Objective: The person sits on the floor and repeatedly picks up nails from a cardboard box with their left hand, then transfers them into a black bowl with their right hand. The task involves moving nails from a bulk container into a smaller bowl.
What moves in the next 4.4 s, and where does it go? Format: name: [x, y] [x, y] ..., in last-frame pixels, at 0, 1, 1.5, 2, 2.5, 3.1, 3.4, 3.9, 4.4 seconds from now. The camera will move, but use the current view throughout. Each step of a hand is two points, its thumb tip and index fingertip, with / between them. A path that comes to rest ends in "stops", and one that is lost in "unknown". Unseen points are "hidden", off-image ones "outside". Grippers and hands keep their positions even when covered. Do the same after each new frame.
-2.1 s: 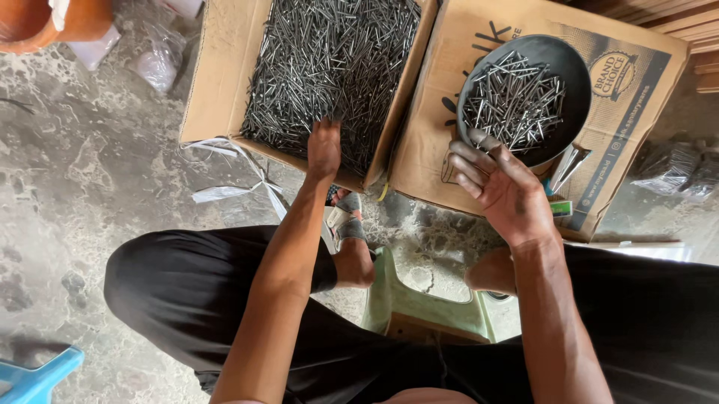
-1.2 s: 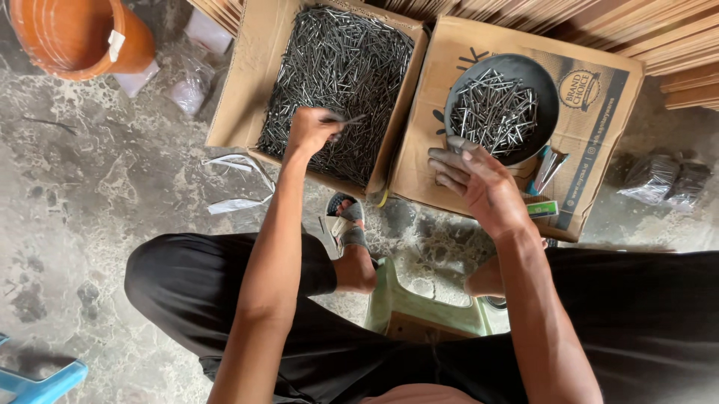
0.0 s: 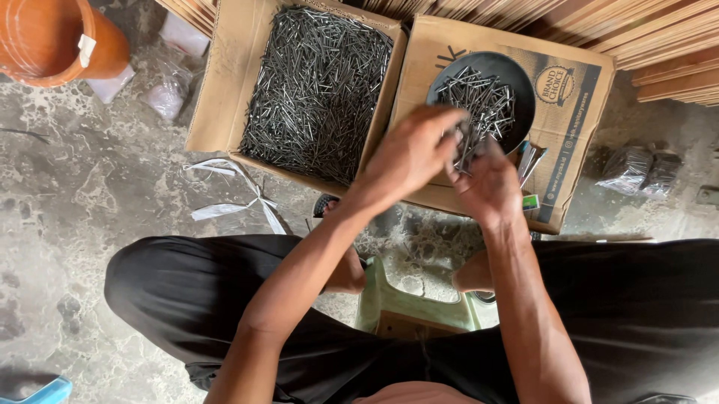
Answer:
small bunch of steel nails: hidden hidden hidden hidden [307, 116] [387, 146] [449, 162] [474, 127] hidden
left hand: [443, 149]/[454, 129] [330, 121]/[328, 104] [314, 96]/[323, 85] [318, 98]/[318, 95] [316, 116]/[309, 113] [390, 137]/[397, 140] [465, 155]/[465, 157] [469, 118]/[470, 112] [475, 117]/[485, 90]
right hand: [493, 135]/[466, 130] [473, 122]/[461, 104] [437, 141]/[427, 127] [441, 144]/[431, 132] [434, 152]/[426, 137] [439, 141]/[425, 132] [462, 142]/[445, 140] [518, 124]/[467, 122] [537, 121]/[513, 111]

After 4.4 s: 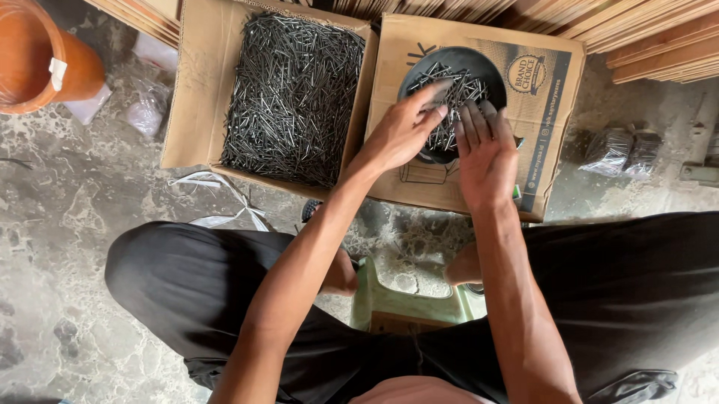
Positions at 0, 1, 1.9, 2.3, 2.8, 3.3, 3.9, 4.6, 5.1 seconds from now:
small bunch of steel nails: hidden hidden hidden [283, 108] [413, 147] [437, 141] hidden hidden hidden
left hand: [442, 112]/[450, 85] [307, 127]/[306, 117] [297, 115]/[298, 112] [293, 110]/[293, 107] [407, 166]/[418, 144] [398, 119]/[402, 99] [321, 138]/[316, 125] [299, 104]/[299, 96] [297, 103]/[300, 99]
right hand: [505, 111]/[483, 102] [379, 167]/[370, 159] [379, 163]/[371, 155] [376, 167]/[368, 158] [435, 132]/[397, 137] [464, 124]/[431, 118] [491, 109]/[431, 108] [434, 137]/[408, 136] [434, 140]/[407, 138]

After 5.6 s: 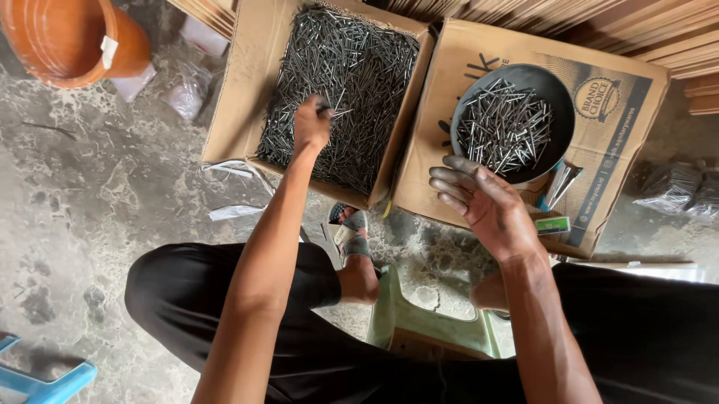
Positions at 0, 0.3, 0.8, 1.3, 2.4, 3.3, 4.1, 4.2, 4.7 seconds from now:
small bunch of steel nails: [331, 111] [330, 116] [366, 116] [486, 167] hidden hidden hidden hidden hidden
small bunch of steel nails: hidden hidden hidden hidden hidden [326, 96] [434, 183] [444, 184] hidden
left hand: [331, 109]/[329, 104] [329, 118]/[328, 107] [359, 123]/[364, 115] [469, 189]/[482, 168] [328, 89]/[329, 79] [334, 97]/[333, 92] [440, 179]/[442, 161] [448, 180]/[450, 168] [380, 108]/[381, 94]
right hand: [480, 172]/[449, 160] [460, 175]/[436, 165] [451, 174]/[436, 162] [514, 158]/[465, 155] [521, 149]/[458, 151] [520, 152]/[458, 150] [484, 159]/[443, 154] [477, 163]/[444, 160] [559, 151]/[495, 132]

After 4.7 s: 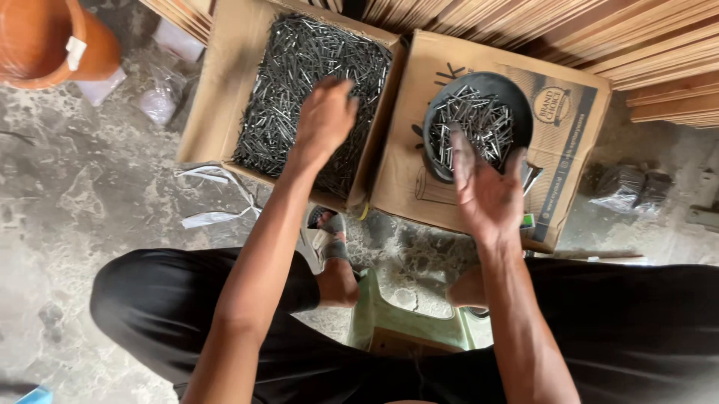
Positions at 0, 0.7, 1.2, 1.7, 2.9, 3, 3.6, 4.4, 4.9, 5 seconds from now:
small bunch of steel nails: hidden hidden hidden hidden [346, 134] [367, 158] [425, 184] hidden hidden hidden
left hand: [359, 111]/[359, 97] [318, 125]/[317, 114] [313, 133]/[315, 96] [306, 113]/[320, 100] [342, 137]/[343, 127] [361, 159]/[368, 148] [411, 180]/[426, 167] [335, 144]/[333, 125] [330, 123]/[329, 105] [330, 126]/[330, 112]
right hand: [523, 148]/[466, 132] [491, 154]/[443, 147] [477, 166]/[437, 158] [478, 163]/[439, 155] [443, 167]/[426, 155] [440, 166]/[430, 155] [442, 171]/[422, 165] [408, 172]/[404, 155] [394, 182]/[386, 172] [393, 181]/[386, 172]

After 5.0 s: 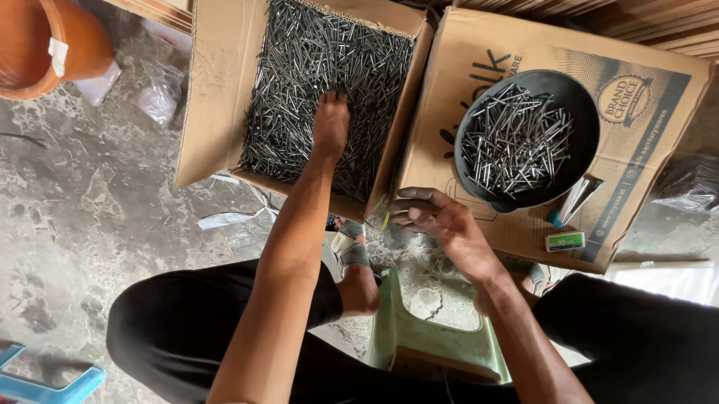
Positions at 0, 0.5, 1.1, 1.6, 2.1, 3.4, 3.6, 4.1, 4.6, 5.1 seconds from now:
small bunch of steel nails: hidden hidden [397, 118] [495, 206] hidden hidden hidden hidden hidden hidden
small bunch of steel nails: hidden hidden hidden hidden hidden hidden hidden [319, 130] [439, 169] [515, 205]
left hand: [344, 118]/[344, 102] [342, 121]/[343, 112] [393, 134]/[391, 127] [498, 239]/[515, 190] [343, 157]/[334, 139] [346, 133]/[348, 114] [348, 131]/[344, 117] [330, 133]/[330, 127] [434, 177]/[429, 157] [507, 249]/[528, 221]
right hand: [418, 215]/[409, 198] [406, 211]/[400, 194] [446, 202]/[432, 183] [523, 188]/[486, 182] [609, 188]/[511, 159] [534, 175]/[484, 167] [527, 178]/[481, 170] [487, 188]/[456, 180] [473, 216]/[431, 191] [542, 195]/[509, 178]

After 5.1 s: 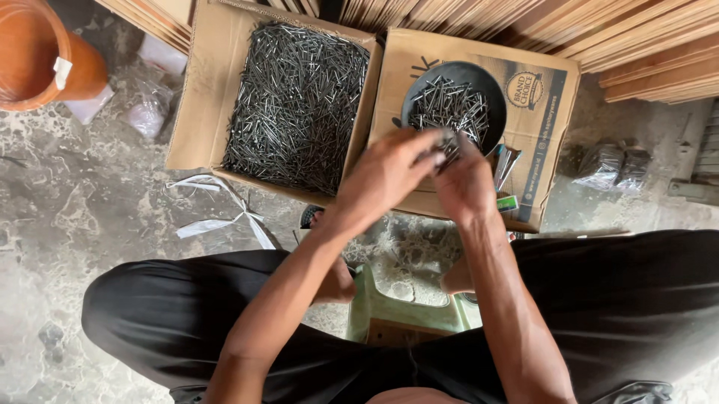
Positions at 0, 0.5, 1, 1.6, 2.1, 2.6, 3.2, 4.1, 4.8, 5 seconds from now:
small bunch of steel nails: hidden hidden hidden hidden hidden [304, 110] [340, 133] [462, 122] hidden hidden
left hand: [436, 157]/[448, 136] [314, 155]/[311, 147] [314, 152]/[309, 139] [322, 126]/[318, 114] [318, 124]/[317, 115] [306, 118]/[309, 111] [336, 142]/[337, 132] [455, 122]/[458, 90] [316, 136]/[313, 132] [311, 123]/[305, 115]
right hand: [464, 136]/[442, 132] [493, 110]/[469, 100] [428, 139]/[410, 126] [401, 152]/[387, 143] [401, 153]/[386, 146] [403, 152]/[389, 145] [405, 151]/[399, 139] [497, 114]/[466, 112] [403, 154]/[393, 144] [386, 167]/[377, 156]

